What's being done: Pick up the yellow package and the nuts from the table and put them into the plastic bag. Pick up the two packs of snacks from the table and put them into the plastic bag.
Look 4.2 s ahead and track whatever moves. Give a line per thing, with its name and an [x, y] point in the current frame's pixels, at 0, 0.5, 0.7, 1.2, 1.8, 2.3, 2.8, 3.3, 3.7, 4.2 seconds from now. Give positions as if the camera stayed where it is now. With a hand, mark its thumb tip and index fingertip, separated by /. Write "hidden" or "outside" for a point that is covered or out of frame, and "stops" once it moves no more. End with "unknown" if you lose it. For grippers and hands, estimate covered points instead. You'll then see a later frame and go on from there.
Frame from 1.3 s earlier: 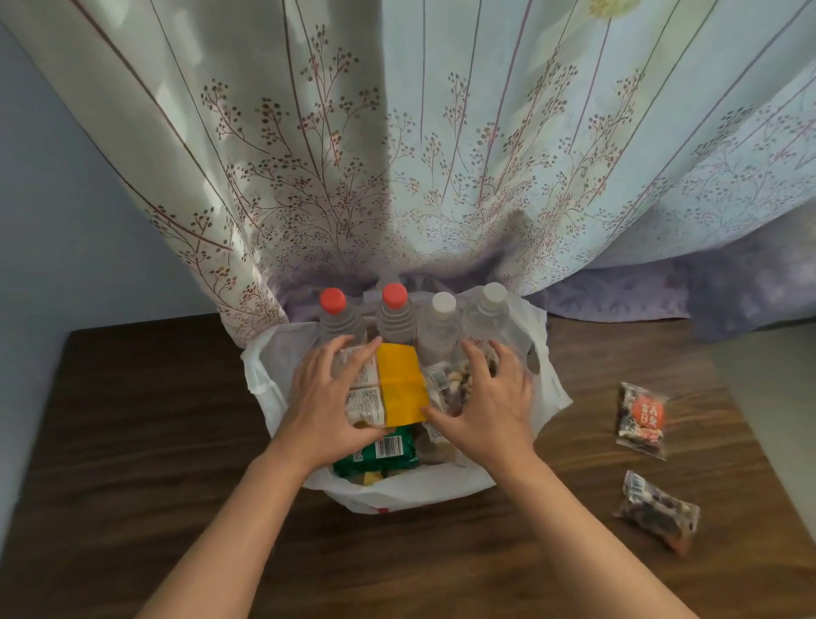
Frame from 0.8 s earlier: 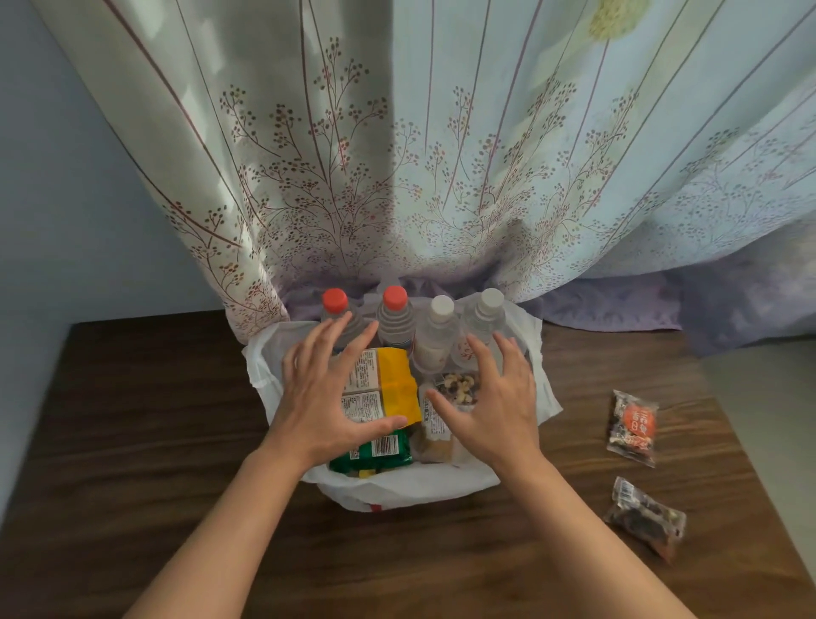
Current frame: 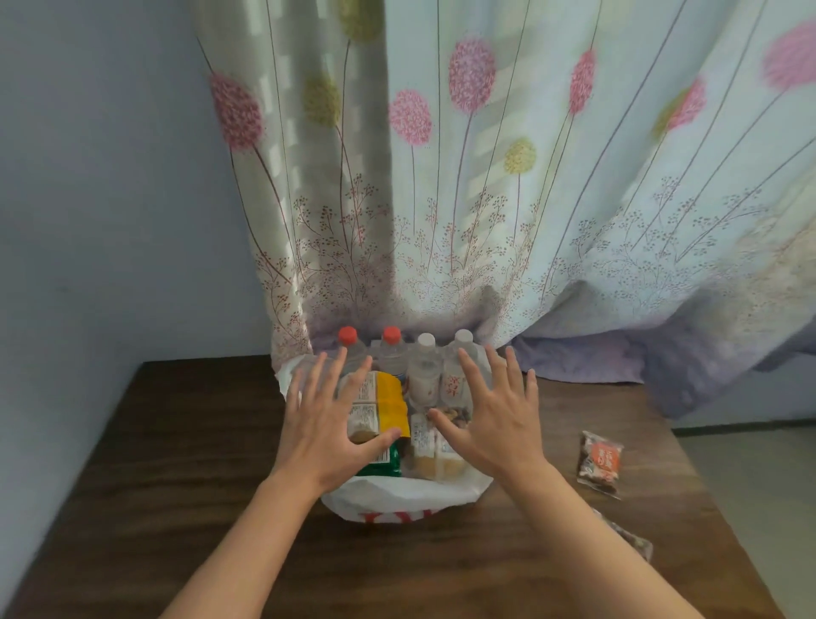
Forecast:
orange-labeled snack packet: [599, 463] [599, 463] [599, 463] [599, 463] [599, 463] [599, 463] [599, 463] [607, 461] [610, 461] [598, 446]
dark snack packet in clear wrapper: [630, 541] [630, 541] [630, 541] [630, 541] [630, 541] [630, 541] [630, 541] [612, 538] [614, 543] [647, 534]
left hand: [399, 425]/[367, 352] [400, 462]/[380, 373] [455, 484]/[439, 386] [616, 539]/[592, 426] [684, 501]/[638, 420] [655, 458]/[629, 410] [627, 478]/[616, 435] [623, 483]/[623, 446] [608, 479]/[620, 456] [599, 467]/[609, 440]
right hand: [431, 406]/[462, 346] [437, 455]/[485, 386] [505, 492]/[566, 424] [707, 585]/[787, 517] [729, 574]/[781, 514] [646, 526]/[691, 495] [588, 515]/[633, 501] [589, 536]/[619, 526] [597, 548]/[609, 533] [632, 540]/[640, 521]

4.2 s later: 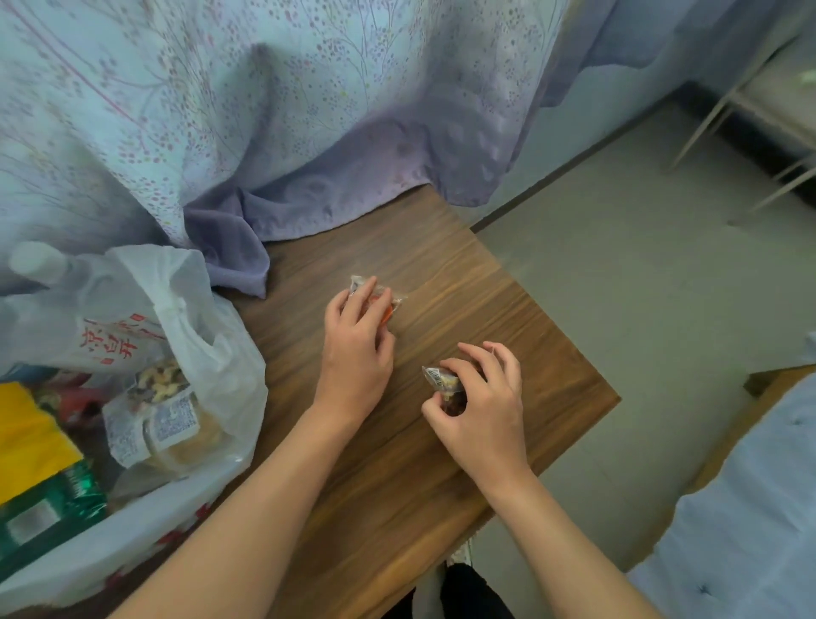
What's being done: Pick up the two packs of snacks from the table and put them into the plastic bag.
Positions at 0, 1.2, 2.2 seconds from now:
orange-labeled snack packet: [379, 301] outside outside
dark snack packet in clear wrapper: [449, 388] [220, 542] outside
left hand: [383, 331]/[384, 289] outside outside
right hand: [440, 397]/[444, 369] [211, 557]/[195, 466] outside

